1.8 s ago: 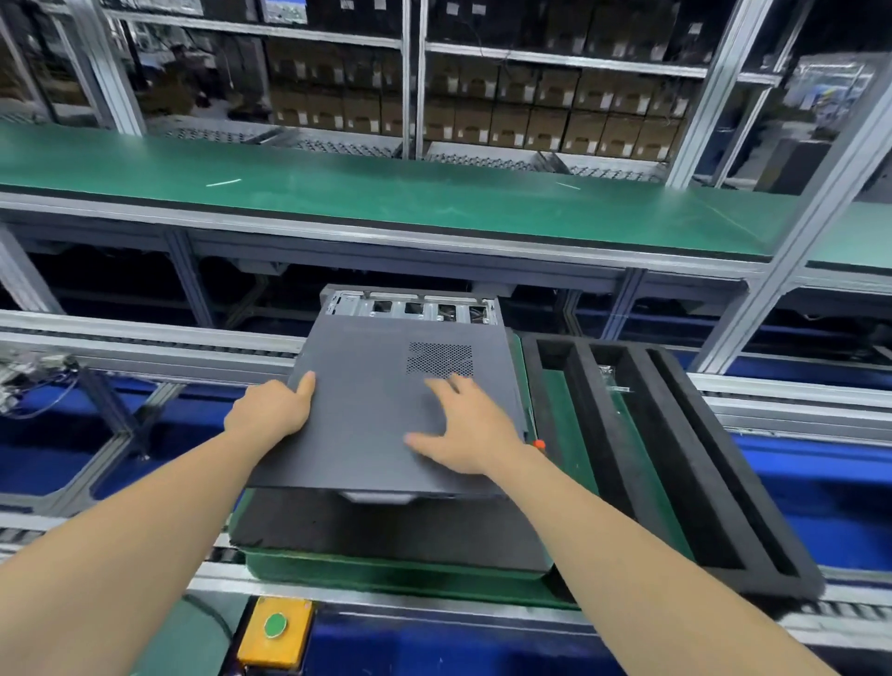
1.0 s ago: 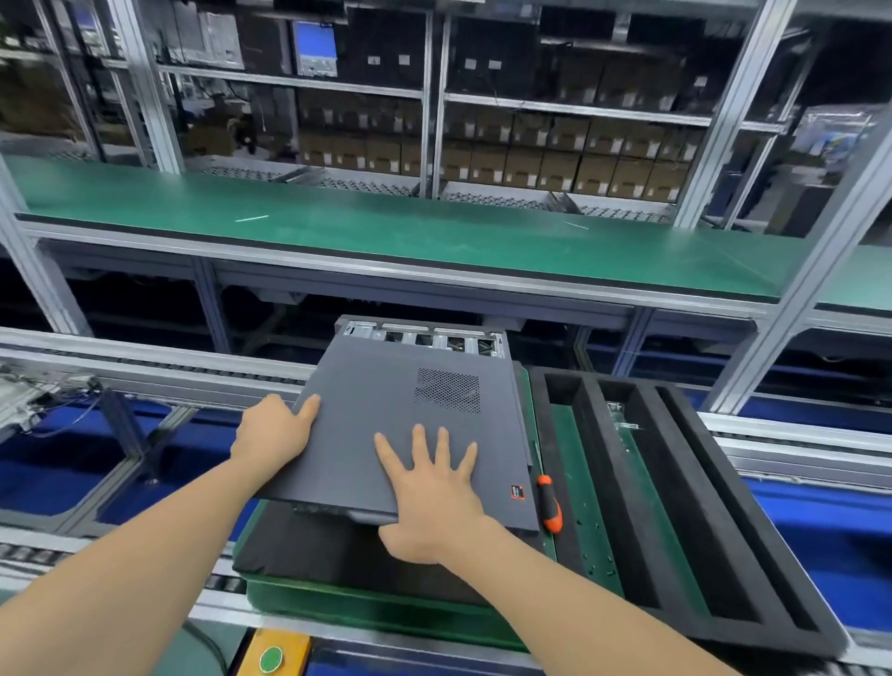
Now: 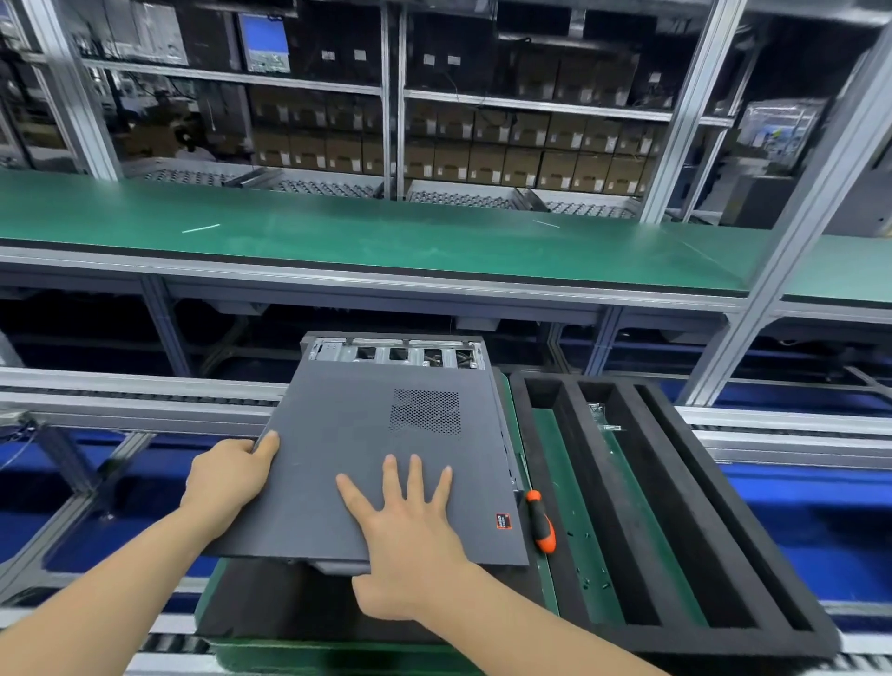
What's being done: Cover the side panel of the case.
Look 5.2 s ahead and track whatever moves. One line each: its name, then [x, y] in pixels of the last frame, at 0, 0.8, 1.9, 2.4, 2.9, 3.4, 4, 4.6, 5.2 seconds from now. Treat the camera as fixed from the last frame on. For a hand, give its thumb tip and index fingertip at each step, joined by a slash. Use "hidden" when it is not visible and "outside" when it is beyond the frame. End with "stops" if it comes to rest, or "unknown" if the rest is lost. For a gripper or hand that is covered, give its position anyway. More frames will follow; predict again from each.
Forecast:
dark grey side panel: [383, 453] [396, 448] [402, 427] [394, 424] [398, 427] [400, 419] [401, 416] [392, 403] [387, 403]
left hand: [267, 430]/[263, 469] [287, 422]/[260, 445] [317, 401]/[283, 424] [299, 396]/[279, 420] [310, 396]/[280, 410] [314, 390]/[284, 415] [301, 390]/[277, 406] [344, 455]/[303, 400] [345, 485]/[312, 412]
right hand: [359, 563]/[342, 470] [370, 548]/[338, 486] [369, 523]/[361, 454] [371, 513]/[348, 448] [356, 517]/[359, 444] [331, 511]/[364, 431] [339, 505]/[368, 422] [445, 498]/[461, 416] [453, 483]/[495, 419]

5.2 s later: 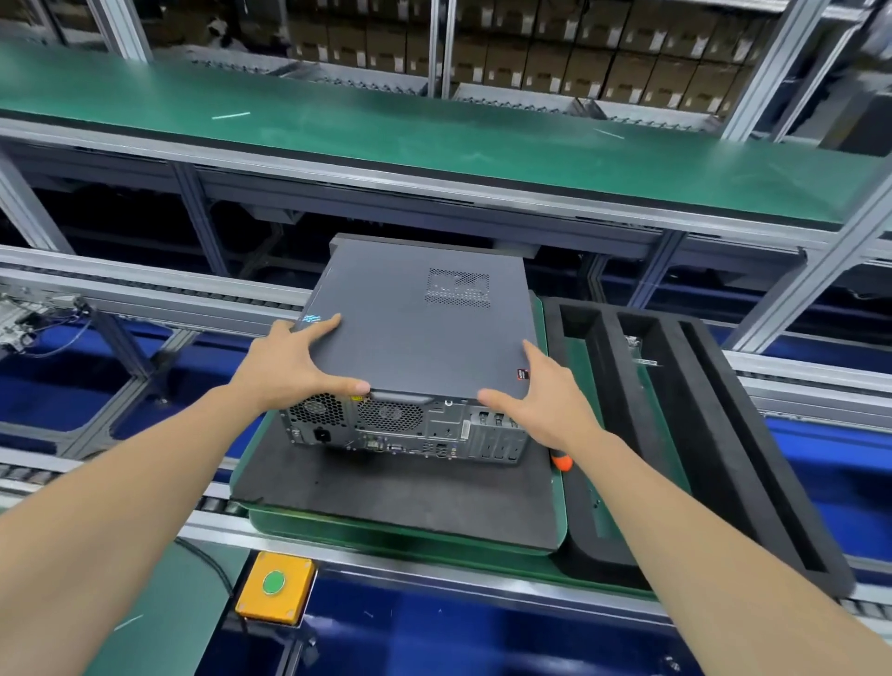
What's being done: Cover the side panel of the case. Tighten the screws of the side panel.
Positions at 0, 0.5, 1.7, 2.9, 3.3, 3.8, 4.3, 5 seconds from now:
orange and black screwdriver: [560, 459] [560, 459] [656, 409] [641, 393] [637, 392] [635, 393] [638, 393] [645, 354]
small silver screw: hidden hidden hidden hidden hidden hidden [605, 378] [557, 283]
left hand: [368, 384]/[338, 311] [341, 388]/[289, 315] [624, 414]/[651, 415] [580, 460]/[578, 453] [591, 458]/[590, 444] [598, 448]/[603, 444] [608, 390]/[620, 389] [560, 282]/[549, 282]
right hand: [476, 394]/[526, 337] [477, 408]/[523, 340] [649, 425]/[659, 421] [633, 411]/[644, 406] [631, 412]/[640, 406] [629, 413]/[637, 406] [634, 412]/[640, 403] [618, 381]/[623, 368]

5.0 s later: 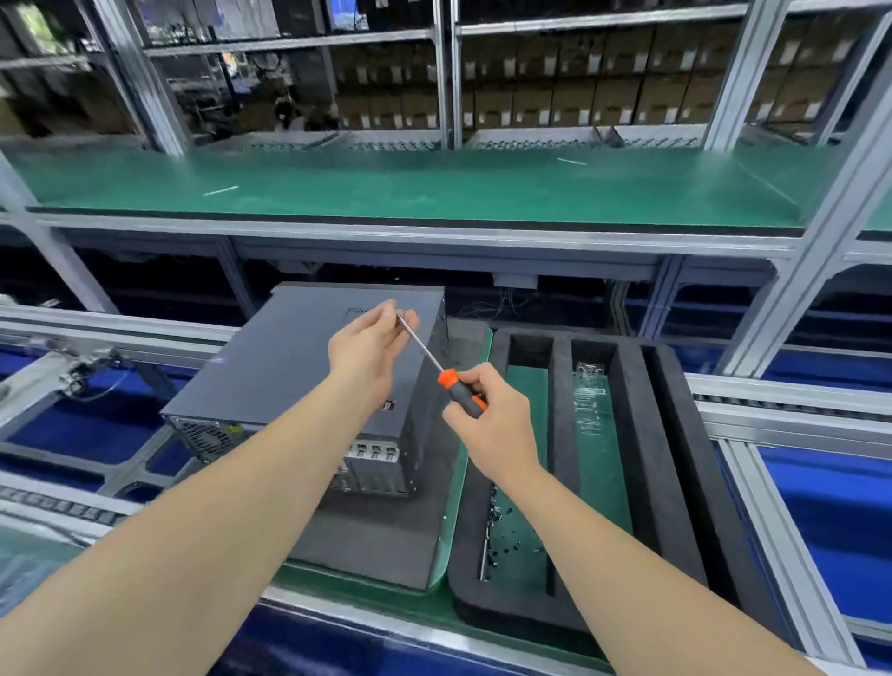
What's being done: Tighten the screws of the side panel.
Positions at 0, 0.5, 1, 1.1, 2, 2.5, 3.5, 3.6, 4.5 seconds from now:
orange and black screwdriver: [449, 379] [299, 437] [289, 534] [295, 540] [345, 539] [345, 536] [349, 531] stops
small silver screw: [399, 314] [283, 362] [318, 441] [325, 442] [372, 446] [356, 448] [353, 447] [353, 446] [345, 446]
left hand: [395, 312]/[396, 313] [281, 360]/[284, 357] [320, 438]/[325, 448] [328, 448]/[335, 456] [368, 466]/[383, 456] [370, 464]/[379, 455] [378, 467]/[383, 470] [377, 459]/[385, 471] [373, 470]/[386, 475]
right hand: [454, 408]/[451, 395] [305, 465]/[298, 457] [280, 566]/[293, 564] [286, 573]/[296, 573] [334, 564]/[345, 563] [337, 559]/[344, 556] [334, 536]/[358, 548] [353, 532]/[346, 551] [353, 515]/[344, 537]

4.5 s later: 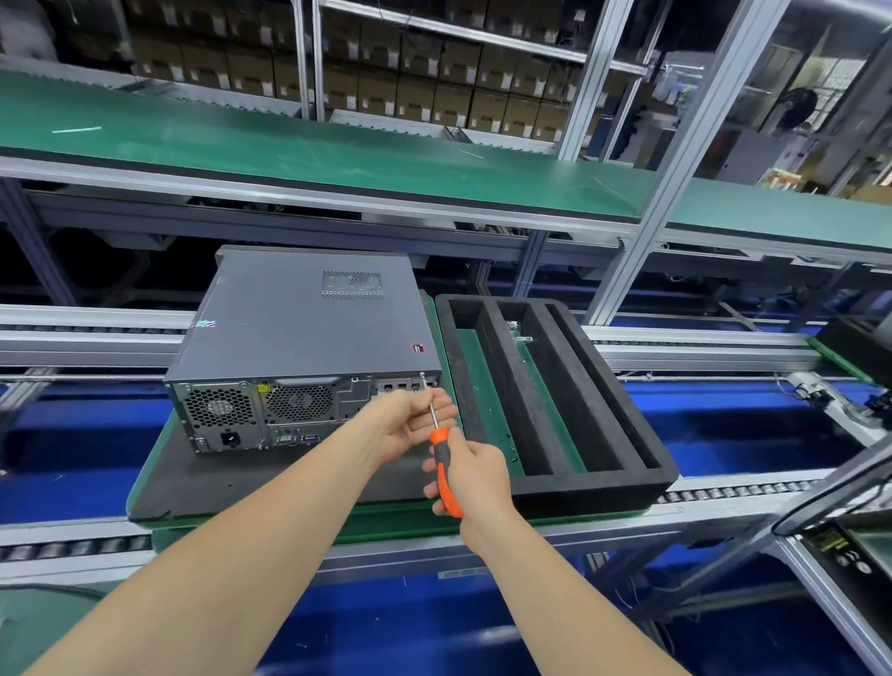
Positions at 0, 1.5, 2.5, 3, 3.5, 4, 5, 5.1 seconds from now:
orange and black screwdriver: [439, 438] [542, 391] [521, 365] [519, 365] [517, 355] [492, 305] [244, 472] [246, 475]
small silver screw: hidden [491, 353] hidden hidden [488, 316] [439, 255] [242, 395] [246, 398]
left hand: [431, 398]/[442, 401] [479, 390]/[495, 375] [464, 368]/[461, 361] [466, 368]/[470, 364] [495, 320]/[496, 326] [444, 252]/[458, 257] [244, 398]/[253, 396] [249, 404]/[258, 399]
right hand: [446, 426]/[432, 449] [534, 391]/[539, 405] [516, 372]/[519, 361] [514, 373]/[519, 360] [516, 366]/[517, 343] [498, 319]/[489, 286] [242, 487]/[249, 477] [245, 489]/[251, 480]

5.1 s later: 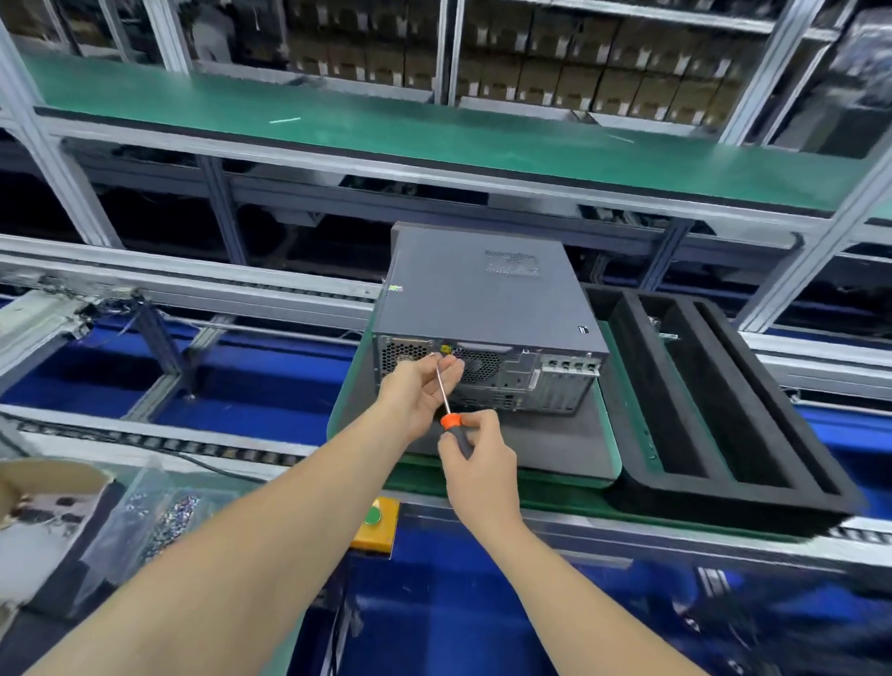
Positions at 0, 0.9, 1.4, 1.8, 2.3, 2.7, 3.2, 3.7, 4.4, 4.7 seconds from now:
orange and black screwdriver: [450, 421] [452, 409] [450, 408] [448, 405] [442, 406] [451, 404] [450, 406] [452, 392] [278, 519] [227, 622]
left hand: [439, 362]/[445, 359] [442, 356]/[449, 352] [442, 357]/[449, 354] [450, 351]/[458, 361] [458, 357]/[452, 360] [451, 364]/[455, 366] [450, 372]/[459, 368] [459, 344]/[449, 349] [277, 507]/[284, 493] [205, 651]/[230, 610]
right hand: [449, 432]/[453, 425] [448, 419]/[453, 412] [448, 416]/[449, 409] [432, 407]/[437, 418] [423, 406]/[439, 418] [438, 395]/[435, 418] [434, 396]/[438, 420] [452, 386]/[436, 411] [270, 533]/[282, 525] [221, 643]/[231, 625]

